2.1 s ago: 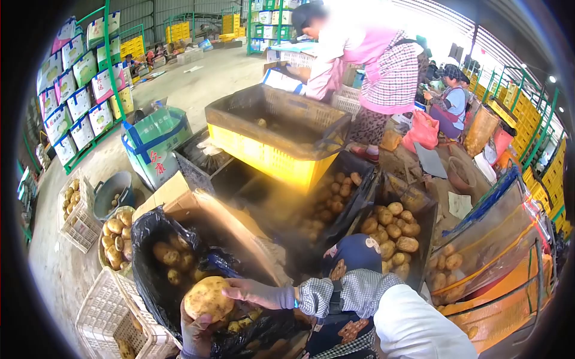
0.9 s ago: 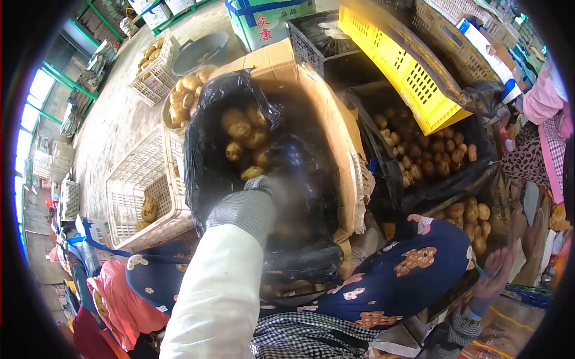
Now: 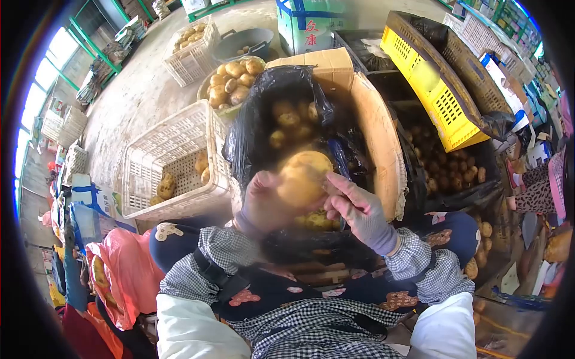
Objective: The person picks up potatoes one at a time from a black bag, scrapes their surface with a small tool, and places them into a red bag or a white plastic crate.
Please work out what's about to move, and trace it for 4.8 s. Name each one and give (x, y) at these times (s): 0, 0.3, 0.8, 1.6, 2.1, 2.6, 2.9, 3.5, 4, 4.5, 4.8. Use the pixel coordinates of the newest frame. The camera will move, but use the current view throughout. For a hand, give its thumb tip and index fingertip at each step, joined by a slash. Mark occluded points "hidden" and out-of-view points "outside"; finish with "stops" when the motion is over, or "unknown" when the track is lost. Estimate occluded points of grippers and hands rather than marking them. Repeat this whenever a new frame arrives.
large oval yellow potato: (304, 178) (307, 180) (323, 191) (323, 195) (330, 196) (327, 195) (326, 186) (318, 184) (318, 188) (317, 184) (315, 184)
small scraping knife with blue strap: (331, 186) (335, 175) (338, 172) (333, 180) (340, 174) (341, 180) (341, 184) (342, 191) (348, 180) (354, 169) (333, 187)
left hand: (275, 177)/(320, 163) (278, 174)/(318, 160) (297, 179)/(333, 175) (301, 189)/(332, 183) (316, 200)/(334, 175) (319, 210)/(329, 172) (322, 209)/(325, 165) (322, 211)/(310, 161) (322, 212)/(312, 163) (301, 178)/(326, 169) (289, 170)/(322, 167)
right hand: (339, 198)/(333, 170) (343, 196)/(338, 168) (348, 195)/(343, 171) (342, 203)/(336, 176) (348, 195)/(342, 171) (337, 213)/(326, 188) (342, 209)/(333, 183) (348, 202)/(340, 178) (341, 215)/(329, 193) (363, 185)/(358, 162) (345, 203)/(336, 178)

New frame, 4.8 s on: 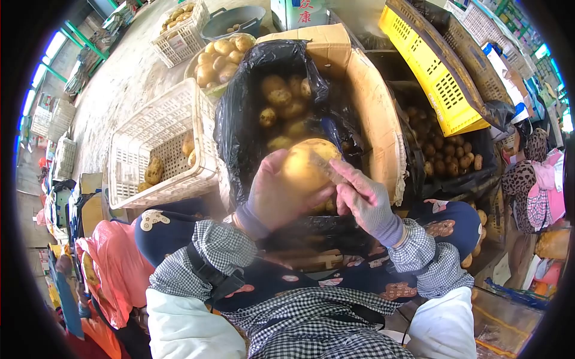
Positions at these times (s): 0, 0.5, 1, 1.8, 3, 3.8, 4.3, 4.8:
large oval yellow potato: (310, 166) (309, 163) (306, 162) (307, 172) (316, 181) (307, 180) (306, 178) (344, 182)
small scraping knife with blue strap: (331, 170) hidden hidden (349, 162) (346, 164) (343, 187) (347, 188) (350, 145)
left hand: (281, 150)/(318, 147) (280, 148)/(323, 150) (273, 148)/(319, 149) (269, 145)/(317, 149) (288, 150)/(325, 156) (274, 151)/(317, 157) (276, 149)/(315, 156) (336, 212)/(328, 147)
right hand: (343, 187)/(334, 159) (331, 199)/(315, 187) (338, 195)/(327, 178) (363, 188)/(358, 155) (337, 205)/(341, 192) (360, 211)/(352, 183) (371, 209)/(357, 184) (364, 196)/(348, 153)

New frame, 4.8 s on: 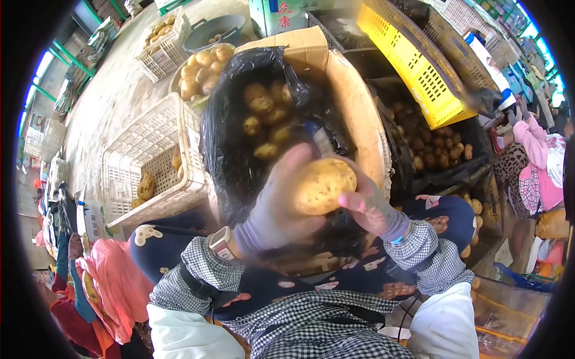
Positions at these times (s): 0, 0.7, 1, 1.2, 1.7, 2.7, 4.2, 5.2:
large oval yellow potato: (323, 186) (320, 187) (329, 192) (445, 194) (473, 256) hidden hidden hidden
small scraping knife with blue strap: (326, 148) (331, 137) (343, 142) (445, 107) (437, 112) (428, 116) (313, 153) hidden
left hand: (320, 216)/(305, 152) (308, 205)/(304, 165) (311, 199)/(309, 171) (279, 169)/(287, 157) (255, 166)/(267, 158) (283, 174)/(284, 171) (299, 174)/(324, 192) (285, 185)/(295, 188)
right hand: (342, 199)/(327, 156) (318, 218)/(328, 157) (325, 220)/(335, 159) (439, 233)/(457, 158) (474, 256)/(479, 253) (443, 134)/(427, 123) (315, 206)/(314, 163) unknown

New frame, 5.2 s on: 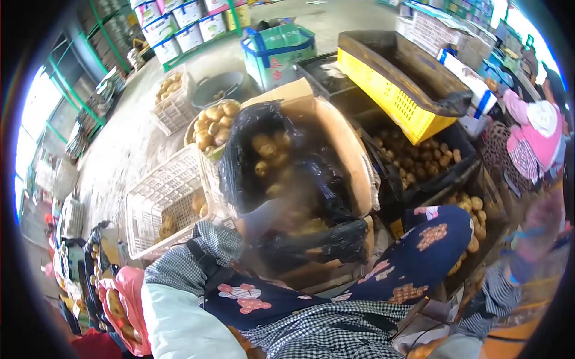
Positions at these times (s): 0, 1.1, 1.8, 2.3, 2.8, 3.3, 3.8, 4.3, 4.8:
long yellow potato with dark spots: hidden (288, 160) (285, 189) (285, 185) (282, 189) (287, 188) (286, 187) (288, 188) (308, 190)
small scraping knife with blue strap: hidden (341, 148) (306, 193) (311, 178) (310, 189) (309, 176) (308, 180) (331, 153) (301, 168)
left hand: (291, 203)/(300, 206) (273, 144)/(298, 152) (269, 177)/(297, 174) (270, 177)/(287, 169) (264, 178)/(287, 174) (269, 178)/(290, 172) (269, 179)/(287, 172) (286, 187)/(276, 181) (280, 190)/(289, 179)
right hand: (557, 212)/(556, 190) (352, 160)/(347, 146) (315, 205)/(302, 188) (322, 192)/(315, 172) (317, 202)/(307, 183) (322, 191)/(313, 171) (321, 198)/(311, 179) (332, 174)/(328, 158) (319, 211)/(311, 173)

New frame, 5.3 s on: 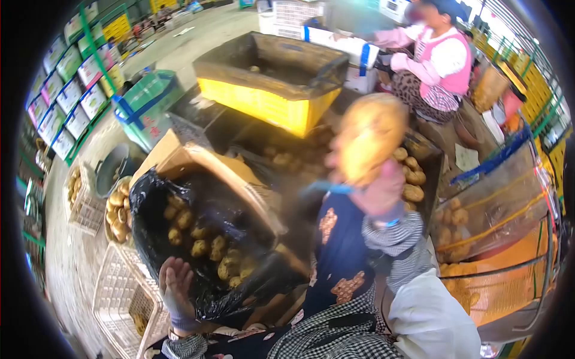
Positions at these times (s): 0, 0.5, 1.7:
long yellow potato with dark spots: (370, 137) (396, 152) hidden
left hand: (166, 271)/(170, 259) (180, 264)/(182, 261) (183, 234)/(173, 232)
right hand: (390, 163)/(346, 131) (393, 154)/(395, 149) (238, 187)/(228, 170)

